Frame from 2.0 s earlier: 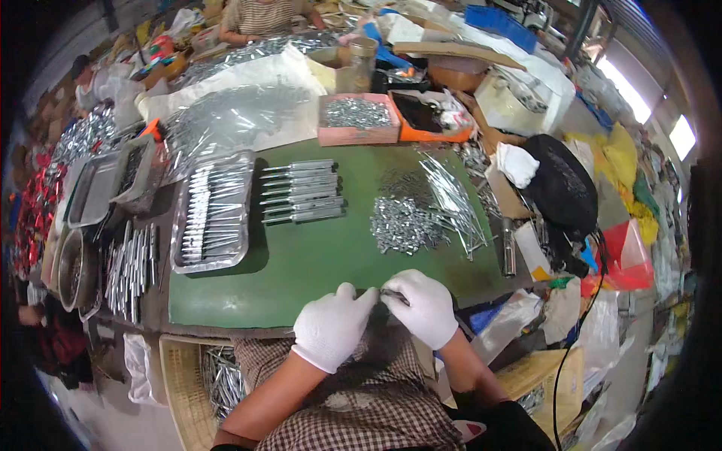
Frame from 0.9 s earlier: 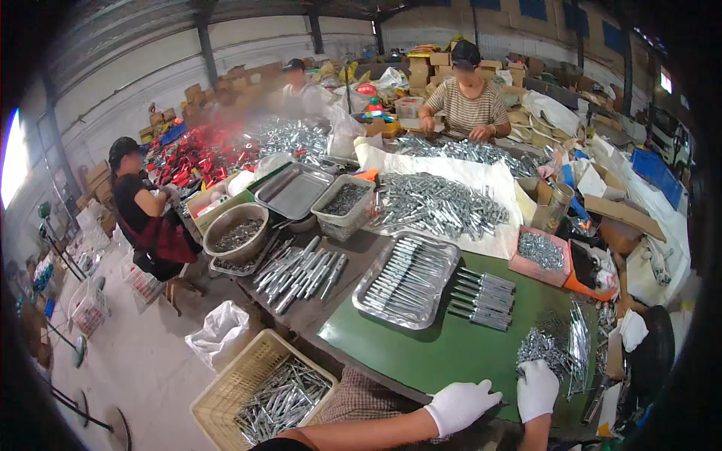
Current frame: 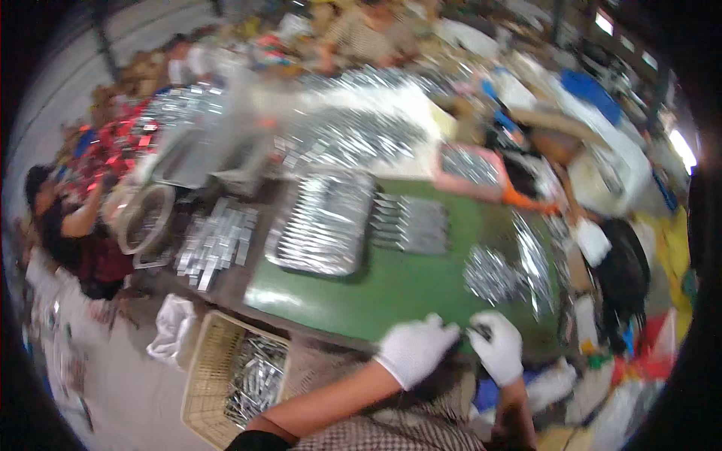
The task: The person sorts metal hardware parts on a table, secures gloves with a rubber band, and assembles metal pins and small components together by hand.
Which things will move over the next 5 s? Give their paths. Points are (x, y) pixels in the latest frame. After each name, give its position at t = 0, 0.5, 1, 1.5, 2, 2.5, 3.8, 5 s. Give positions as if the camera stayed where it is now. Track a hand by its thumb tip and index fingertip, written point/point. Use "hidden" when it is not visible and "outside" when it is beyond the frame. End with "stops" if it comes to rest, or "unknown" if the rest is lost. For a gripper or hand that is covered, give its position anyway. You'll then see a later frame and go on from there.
silver metal tube-and-pin assembly: (460, 331) (456, 333) (450, 334) (460, 334) (458, 333) (284, 368) hidden hidden
silver metal tube-and-pin assembly: (413, 246) (413, 246) (413, 246) (413, 246) (413, 246) (418, 248) (338, 280) (397, 310)
small metal socket tool: (481, 331) (472, 338) (465, 337) (498, 316) (500, 316) hidden hidden (464, 268)
left hand: (438, 345)/(447, 332) (443, 344)/(445, 335) (438, 347)/(445, 339) (433, 345)/(446, 334) (446, 339)/(446, 329) (290, 364)/(291, 348) (342, 289)/(342, 275) (393, 327)/(394, 305)
right hand: (473, 334)/(476, 323) (465, 341)/(468, 325) (463, 341)/(463, 327) (509, 301)/(488, 323) (513, 304)/(490, 326) (441, 255)/(447, 245) (331, 193)/(336, 191) (433, 277)/(433, 246)

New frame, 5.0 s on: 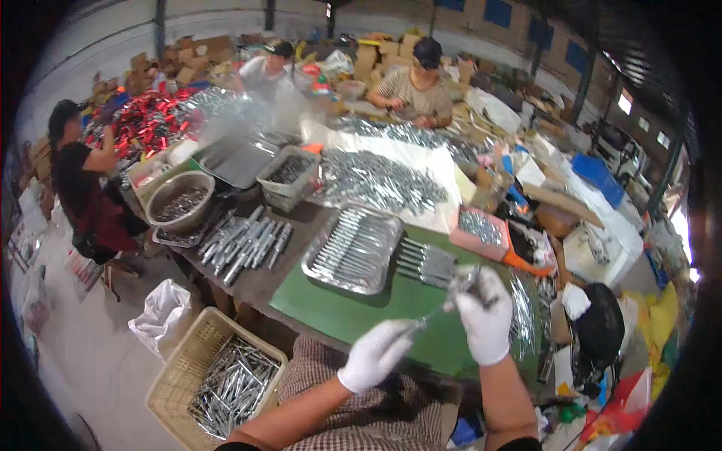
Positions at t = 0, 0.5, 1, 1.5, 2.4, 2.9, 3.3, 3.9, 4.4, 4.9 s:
silver metal tube-and-pin assembly: (422, 322) (421, 345) (422, 364) (412, 344) (449, 357) (455, 361) stops
small metal socket tool: (479, 293) (459, 339) (456, 363) (466, 367) (470, 363) (488, 339) (499, 322) (468, 368) (489, 360) (489, 350)
left hand: (409, 341)/(412, 323) (416, 359)/(419, 339) (415, 383)/(417, 352) (410, 355)/(413, 341) (432, 363)/(446, 353) (436, 367)/(447, 358) stops
right hand: (456, 298)/(459, 275) (435, 345)/(439, 330) (425, 371)/(430, 353) (456, 368)/(447, 357) (465, 360)/(460, 362) (489, 325)/(492, 321) (495, 324)/(498, 320) (458, 367)/(462, 362) (479, 358)/(482, 353) (484, 349)/(487, 348)

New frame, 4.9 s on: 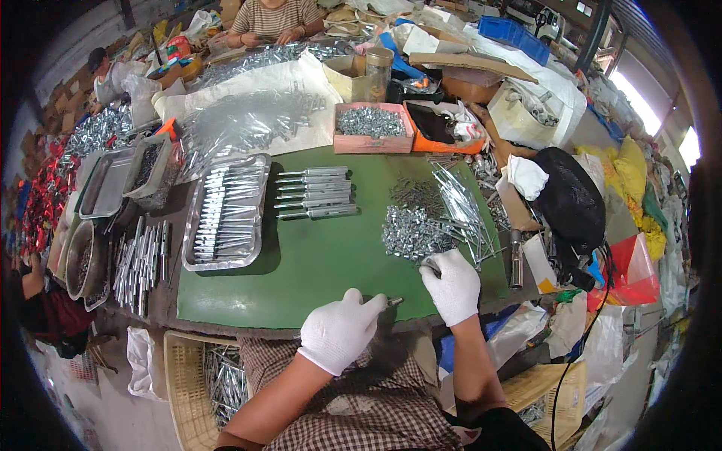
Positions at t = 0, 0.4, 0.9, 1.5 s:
silver metal tube-and-pin assembly: (388, 303) (387, 305) (388, 299) (402, 294)
small metal socket tool: (432, 267) (426, 265) (415, 297) (421, 293)
left hand: (373, 315)/(377, 305) (373, 319)/(378, 303) (371, 315)/(378, 300) (384, 317)/(390, 296)
right hand: (424, 268)/(429, 265) (419, 267)/(426, 260) (402, 299)/(403, 292) (416, 297)/(421, 291)

